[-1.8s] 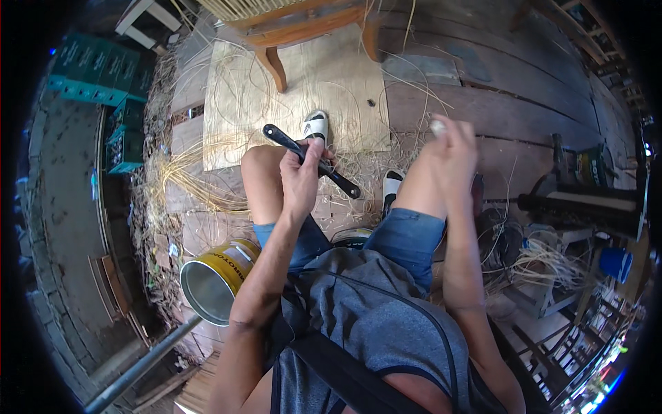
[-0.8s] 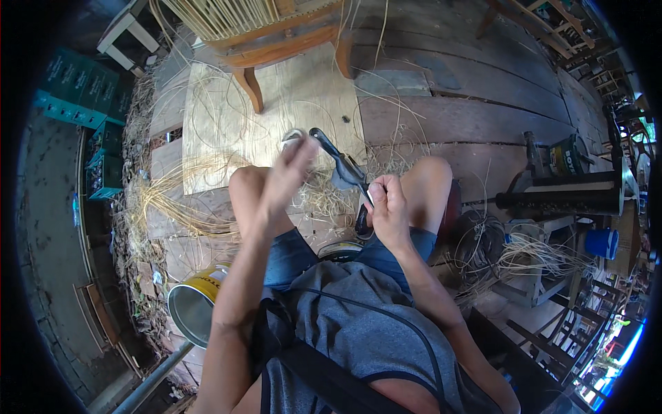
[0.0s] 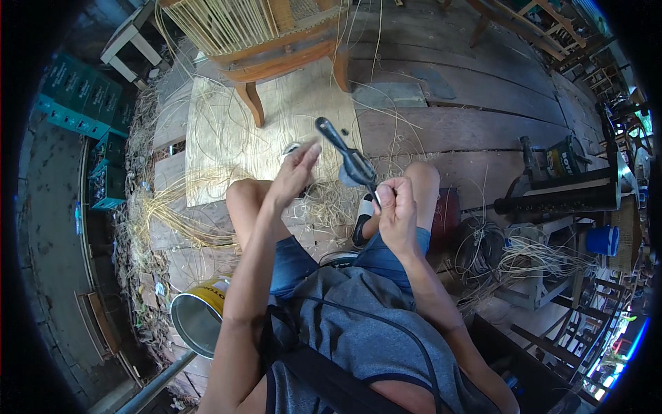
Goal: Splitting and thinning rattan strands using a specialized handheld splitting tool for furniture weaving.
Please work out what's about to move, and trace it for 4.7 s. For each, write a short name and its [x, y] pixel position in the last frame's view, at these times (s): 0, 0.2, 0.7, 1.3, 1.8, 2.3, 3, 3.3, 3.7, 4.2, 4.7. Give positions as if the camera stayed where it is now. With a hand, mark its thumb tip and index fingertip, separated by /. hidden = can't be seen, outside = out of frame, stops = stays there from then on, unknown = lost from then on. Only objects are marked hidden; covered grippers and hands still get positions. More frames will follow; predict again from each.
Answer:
black two-handled splitting tool: [356, 166] [333, 173] [338, 206] [324, 191] [311, 141] [344, 196] [312, 170] [474, 87] [517, 99] [593, 124] [431, 151]
long thin rattan strand: hidden hidden hidden hidden hidden [270, 213] [304, 187] [345, 157] [379, 148] [427, 121] [391, 172]
left hand: [320, 156]/[317, 151] [326, 160]/[339, 162] [334, 192]/[344, 197] [323, 194]/[320, 188] [299, 141]/[301, 138] [272, 210]/[268, 214] [272, 243]/[275, 228] [247, 222]/[249, 223] [255, 201]/[254, 206] [261, 181]/[271, 175] [369, 181]/[374, 182]
right hand: [380, 187]/[383, 188] [367, 185]/[370, 184] [354, 206]/[354, 202] [335, 188]/[331, 192] [327, 141]/[319, 157] [348, 194]/[352, 205] [331, 156]/[306, 182] [492, 88]/[466, 80] [534, 103]/[511, 92] [602, 113]/[591, 105] [447, 153]/[418, 150]

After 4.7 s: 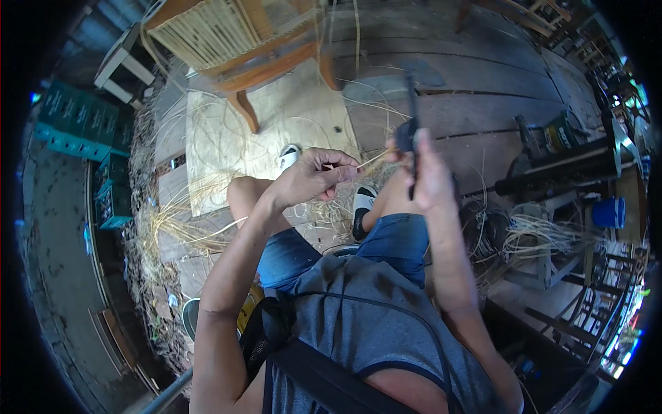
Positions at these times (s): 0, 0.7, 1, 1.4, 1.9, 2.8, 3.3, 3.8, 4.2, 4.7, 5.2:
black two-handled splitting tool: [410, 135] [504, 63] [513, 55] [427, 162] [344, 207] [337, 197] [330, 198] [324, 169] [371, 110] [330, 168] [407, 115]
long thin rattan strand: [372, 159] [335, 120] [342, 115] [302, 163] [346, 196] [344, 212] [349, 188] [321, 210] [322, 204] [336, 189] [345, 184]
left hand: [352, 170]/[359, 171] [223, 196]/[224, 192] [224, 195]/[226, 193] [290, 181]/[296, 171] [332, 208]/[332, 206] [334, 214]/[333, 212] [336, 221]/[331, 225] [300, 250]/[298, 253] [243, 309]/[241, 313] [331, 193]/[329, 196] [232, 277]/[232, 275]
right hand: [425, 134]/[397, 136] [515, 61]/[497, 55] [523, 52]/[506, 47] [431, 159]/[431, 159] [357, 203]/[358, 195] [348, 197]/[357, 218] [342, 199]/[349, 214] [339, 168]/[340, 189] [389, 109]/[380, 126] [349, 169]/[347, 180] [414, 122]/[400, 133]

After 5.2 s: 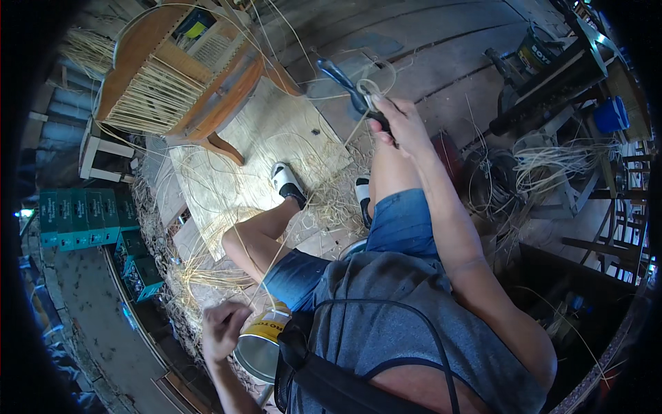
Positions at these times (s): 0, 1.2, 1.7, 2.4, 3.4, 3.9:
black two-handled splitting tool: [361, 98] [319, 176] [322, 183] [343, 116] [332, 136] [342, 123]
long thin rattan strand: [321, 191] [342, 162] [330, 197] [317, 195] [330, 177] [326, 186]
left hand: [250, 308]/[251, 307] [327, 199]/[327, 206] [326, 208]/[328, 225] [255, 287]/[241, 274] [306, 209]/[306, 200] [305, 230]/[304, 240]
right hand: [370, 103]/[362, 119] [336, 172]/[342, 183] [333, 172]/[338, 189] [358, 111]/[359, 129] [351, 129]/[356, 147] [357, 116]/[357, 134]

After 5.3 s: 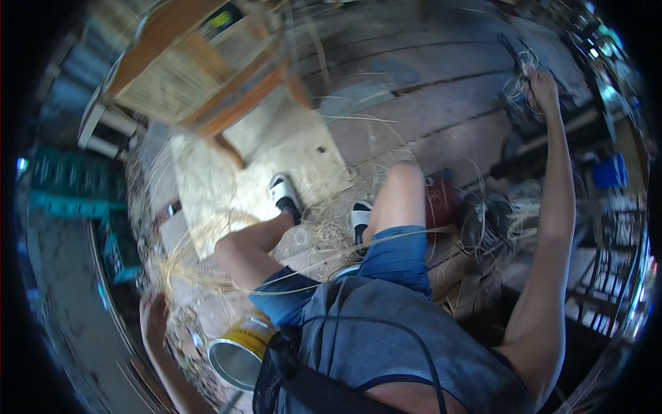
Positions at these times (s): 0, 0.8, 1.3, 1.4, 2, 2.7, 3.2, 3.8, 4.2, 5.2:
black two-handled splitting tool: [523, 68] [358, 183] [331, 121] [337, 109] [361, 157] [344, 169] [311, 218] [329, 239] [470, 185] [319, 216]
long thin rattan strand: [383, 238] [191, 301] [225, 222] [213, 223] outside [297, 396] hidden hidden hidden hidden
left hand: [156, 292]/[157, 295] [113, 258]/[115, 255] [193, 267]/[195, 261] [167, 268]/[168, 265] unknown
right hand: [526, 66]/[526, 81] [370, 179]/[358, 188] [330, 131]/[310, 139] [343, 113]/[325, 118] [368, 154]/[358, 160] [354, 163]/[345, 167] [320, 211]/[312, 222] [342, 230]/[338, 242] [468, 179]/[458, 184] [330, 212]/[329, 207]

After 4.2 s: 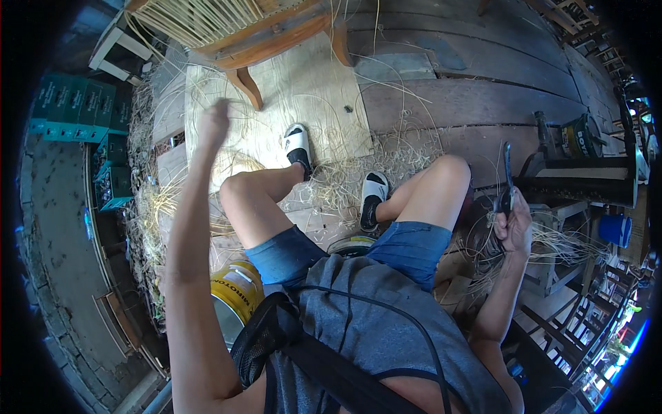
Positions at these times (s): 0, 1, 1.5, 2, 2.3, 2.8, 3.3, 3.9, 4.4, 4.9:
black two-handled splitting tool: [507, 199] [343, 180] [372, 172] [369, 182] [337, 173] [569, 79] [619, 97] [533, 133] [559, 89] [591, 58]
long thin rattan strand: hidden hidden hidden [257, 204] [265, 201] [315, 185] [386, 132] [384, 111] [431, 124] [415, 97]
left hand: [232, 109]/[240, 103] [325, 162]/[343, 167] [204, 139]/[216, 138] [252, 201]/[254, 201] [244, 216]/[245, 208] [213, 252]/[219, 249] [200, 233]/[205, 231] [345, 157]/[354, 148] [292, 180]/[292, 183] [191, 220]/[191, 221]
right hand: [508, 192]/[496, 192] [357, 179]/[357, 174] [376, 163]/[370, 178] [373, 171]/[370, 189] [341, 153]/[326, 175] [579, 87]/[564, 67] [625, 103]/[612, 84] [543, 122]/[512, 117] [572, 91]/[551, 82] [602, 60]/[586, 50]

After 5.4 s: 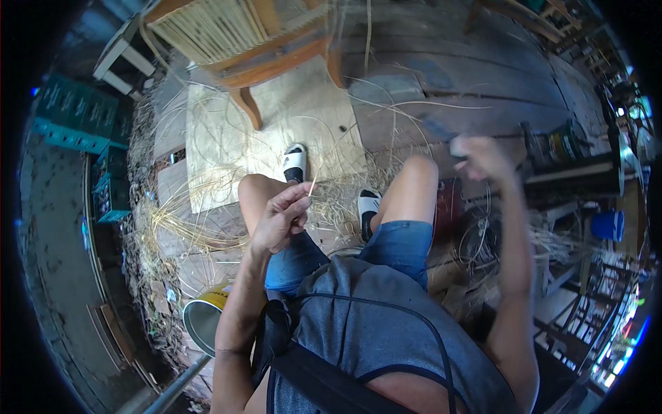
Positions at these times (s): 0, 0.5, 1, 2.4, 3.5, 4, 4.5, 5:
black two-handled splitting tool: [455, 143] [345, 210] [348, 208] [335, 206] [338, 190] [380, 132] [345, 195] [415, 134]
long thin rattan strand: [313, 184] [342, 223] [367, 195] [345, 224] [336, 220] [343, 210] [348, 215] [363, 206]
left hand: [307, 199]/[315, 189] [346, 220]/[341, 215] [336, 221]/[334, 216] [338, 220]/[339, 230] [317, 241]/[318, 248] [266, 301]/[263, 295] [342, 222]/[333, 233] [282, 274]/[277, 272]
right hand: [462, 143]/[458, 155] [351, 210]/[358, 202] [354, 208]/[364, 223] [352, 206]/[354, 224] [352, 192]/[354, 214] [403, 135]/[396, 158] [361, 197]/[358, 211] [430, 139]/[418, 160]

